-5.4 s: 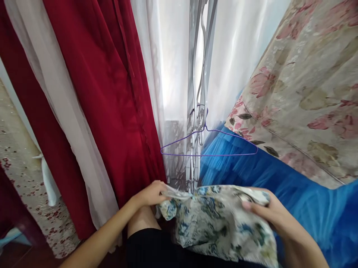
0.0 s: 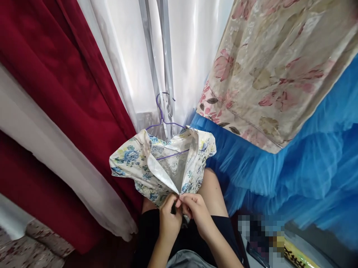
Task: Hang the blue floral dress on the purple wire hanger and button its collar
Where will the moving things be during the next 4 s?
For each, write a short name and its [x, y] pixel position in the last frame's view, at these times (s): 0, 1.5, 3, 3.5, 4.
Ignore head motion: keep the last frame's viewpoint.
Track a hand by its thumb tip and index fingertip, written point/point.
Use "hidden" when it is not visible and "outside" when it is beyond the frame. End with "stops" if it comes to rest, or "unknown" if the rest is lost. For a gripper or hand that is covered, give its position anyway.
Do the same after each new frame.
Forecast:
blue floral dress: [162, 173] [166, 177] [200, 216] [210, 215] [188, 183]
left hand: [180, 203]/[182, 204] [164, 140]/[165, 143] [202, 194]/[209, 182] [179, 211]/[169, 207] [161, 193]/[154, 198]
right hand: [179, 195]/[178, 209] [170, 148]/[170, 161] [210, 191]/[202, 192] unknown

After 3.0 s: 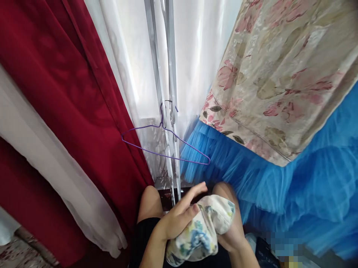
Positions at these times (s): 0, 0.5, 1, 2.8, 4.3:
blue floral dress: [200, 231] [211, 230] [188, 194] [184, 179] [166, 176]
purple wire hanger: [165, 141] [165, 141] [165, 141] [168, 137] [185, 133]
left hand: [203, 207]/[210, 193] [179, 223]/[168, 217] [160, 202]/[152, 207] [157, 144]/[145, 153] unknown

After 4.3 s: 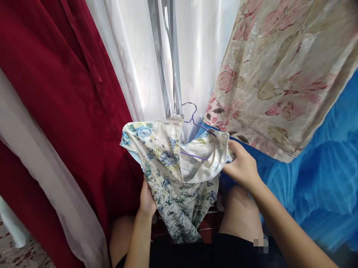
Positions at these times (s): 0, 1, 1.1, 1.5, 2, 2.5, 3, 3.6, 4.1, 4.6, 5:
blue floral dress: [176, 175] [182, 185] [183, 185] [183, 183] [186, 179] [186, 174] [184, 173] [190, 180] [184, 172] [204, 173] [216, 195]
purple wire hanger: [193, 134] [188, 142] stops
right hand: [218, 160]/[222, 142] [198, 201]/[205, 215] [199, 203]/[207, 219] [200, 200]/[204, 217] [205, 200]/[205, 212] [208, 199]/[206, 207] [193, 142]/[188, 145] [192, 153]/[187, 162] [195, 170]/[194, 182] [228, 174]/[224, 178] [236, 188]/[231, 188]

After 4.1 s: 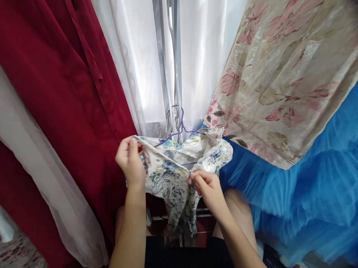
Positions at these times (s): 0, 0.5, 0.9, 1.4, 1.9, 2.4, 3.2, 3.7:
blue floral dress: [180, 175] [200, 176] [212, 199] [208, 241] [193, 217] [172, 188] [189, 187] [183, 185]
left hand: [134, 141]/[137, 141] [164, 185]/[164, 189] [193, 193]/[197, 198] [199, 215]/[206, 215] [145, 201]/[148, 203] [156, 150]/[160, 150] [143, 147]/[145, 150] [137, 162]/[141, 160]
right hand: [191, 173]/[190, 185] [225, 179]/[220, 183] [232, 193]/[227, 193] [231, 249]/[198, 227] [209, 188]/[204, 183] [196, 165]/[190, 163] unknown

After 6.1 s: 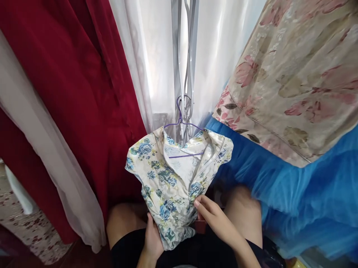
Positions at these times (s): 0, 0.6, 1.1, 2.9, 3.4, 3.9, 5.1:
blue floral dress: [173, 182] [177, 172] [177, 167] [195, 178] [205, 210] [225, 214] [180, 163]
left hand: [159, 207]/[171, 197] [157, 203]/[147, 200] [192, 199]/[193, 203] [158, 166]/[159, 168] [212, 187]/[214, 183] [206, 220]/[204, 221] [142, 130]/[145, 129]
right hand: [195, 200]/[197, 211] [195, 192]/[200, 204] [195, 180]/[197, 192] [212, 178]/[209, 183] [205, 191]/[203, 196] [232, 187]/[239, 205] [201, 133]/[201, 138]

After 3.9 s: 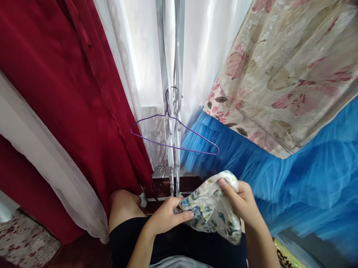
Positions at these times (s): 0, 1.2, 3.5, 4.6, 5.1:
blue floral dress: [213, 207] [169, 159] [165, 175] [182, 163] [176, 165]
purple wire hanger: [172, 132] [172, 132] [181, 132] [182, 129] [182, 129]
left hand: [194, 214]/[193, 215] [127, 125]/[131, 124] unknown
right hand: [219, 181]/[226, 198] [189, 128]/[190, 132] [217, 154]/[217, 128] [187, 191]/[188, 203] [200, 147]/[196, 150]

